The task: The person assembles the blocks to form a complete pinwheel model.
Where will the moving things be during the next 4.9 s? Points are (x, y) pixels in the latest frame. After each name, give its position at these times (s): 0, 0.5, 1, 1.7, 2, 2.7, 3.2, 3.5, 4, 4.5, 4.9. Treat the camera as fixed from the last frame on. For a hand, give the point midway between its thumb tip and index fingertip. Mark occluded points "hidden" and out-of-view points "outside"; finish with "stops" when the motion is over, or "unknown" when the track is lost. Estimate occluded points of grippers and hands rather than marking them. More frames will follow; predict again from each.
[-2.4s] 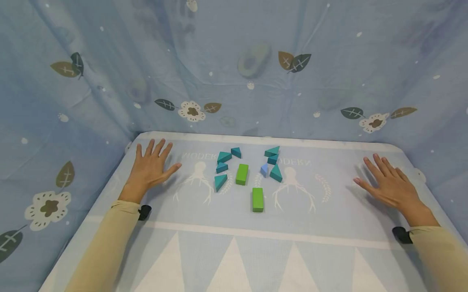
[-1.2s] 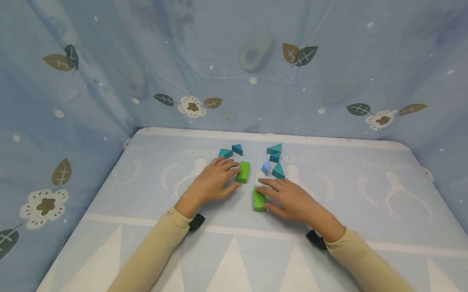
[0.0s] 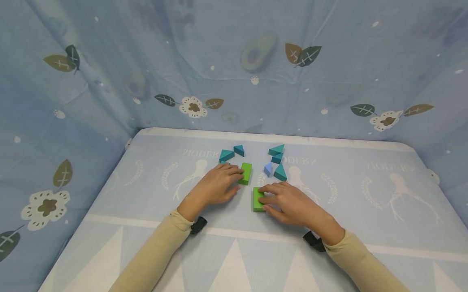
green rectangular block: (258, 200) (253, 199) (252, 198) (250, 199) stops
left hand: (239, 182) (241, 183) (242, 183) (243, 186) (243, 187) (243, 189) (244, 190) (247, 196) (248, 201) stops
right hand: (258, 206) (254, 206) (254, 207) (251, 208) (251, 208) (252, 206) (269, 185) stops

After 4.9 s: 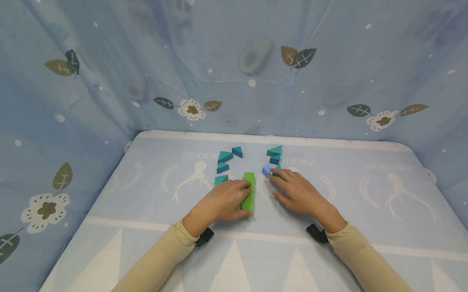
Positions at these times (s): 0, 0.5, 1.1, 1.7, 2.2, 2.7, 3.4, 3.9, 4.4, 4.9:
light blue triangular block: (266, 170) (266, 170) (266, 170) (266, 170) (266, 170) (266, 170) (266, 169) (261, 168) (254, 166) (252, 165)
right hand: (268, 186) (268, 187) (268, 187) (268, 187) (258, 195) (260, 193) (266, 179) (262, 178) (256, 172) (254, 172)

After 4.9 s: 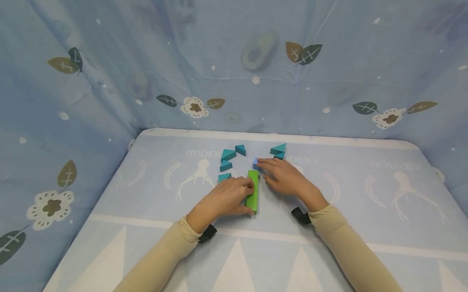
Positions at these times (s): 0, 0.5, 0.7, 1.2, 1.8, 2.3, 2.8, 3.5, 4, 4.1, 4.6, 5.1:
teal triangular block: (281, 170) (281, 170) (281, 170) (281, 170) (281, 170) (281, 170) (281, 170) (273, 171) (270, 170) (268, 169) (261, 165) (259, 165)
right hand: (257, 170) (256, 170) (257, 171) (256, 173) (256, 174) (257, 174) (269, 165) (275, 173) (269, 171) (268, 172) (265, 174) (263, 173)

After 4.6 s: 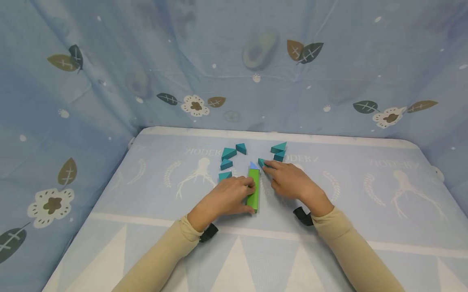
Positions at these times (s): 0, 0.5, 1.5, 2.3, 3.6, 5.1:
right hand: (265, 173) (264, 171) (261, 172) (258, 171) (276, 159) (276, 162)

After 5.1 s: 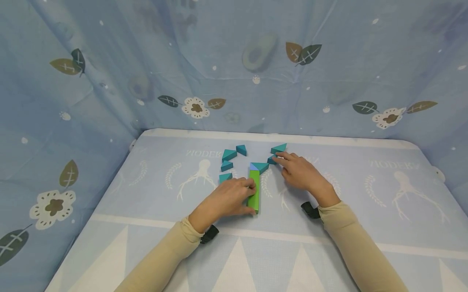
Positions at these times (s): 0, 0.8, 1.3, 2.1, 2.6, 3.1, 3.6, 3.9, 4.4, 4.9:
teal triangular block: (272, 160) (266, 159) (262, 159) (257, 159) stops
right hand: (276, 163) (269, 164) (263, 162) (259, 163) (258, 164) (258, 165) (258, 166) (267, 158) (281, 153) (282, 153)

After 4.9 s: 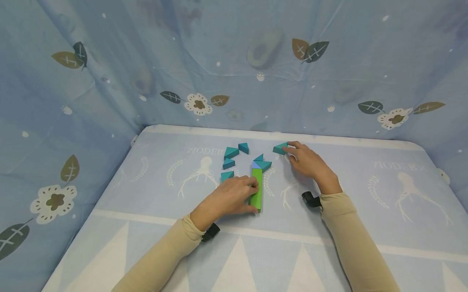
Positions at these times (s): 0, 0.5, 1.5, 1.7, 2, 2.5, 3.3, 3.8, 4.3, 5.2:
teal triangular block: (280, 148) (277, 147) (265, 149) (263, 148) (262, 149) (260, 149) (258, 150) stops
right hand: (285, 152) (281, 152) (268, 153) (267, 153) (262, 154) (258, 156) unknown

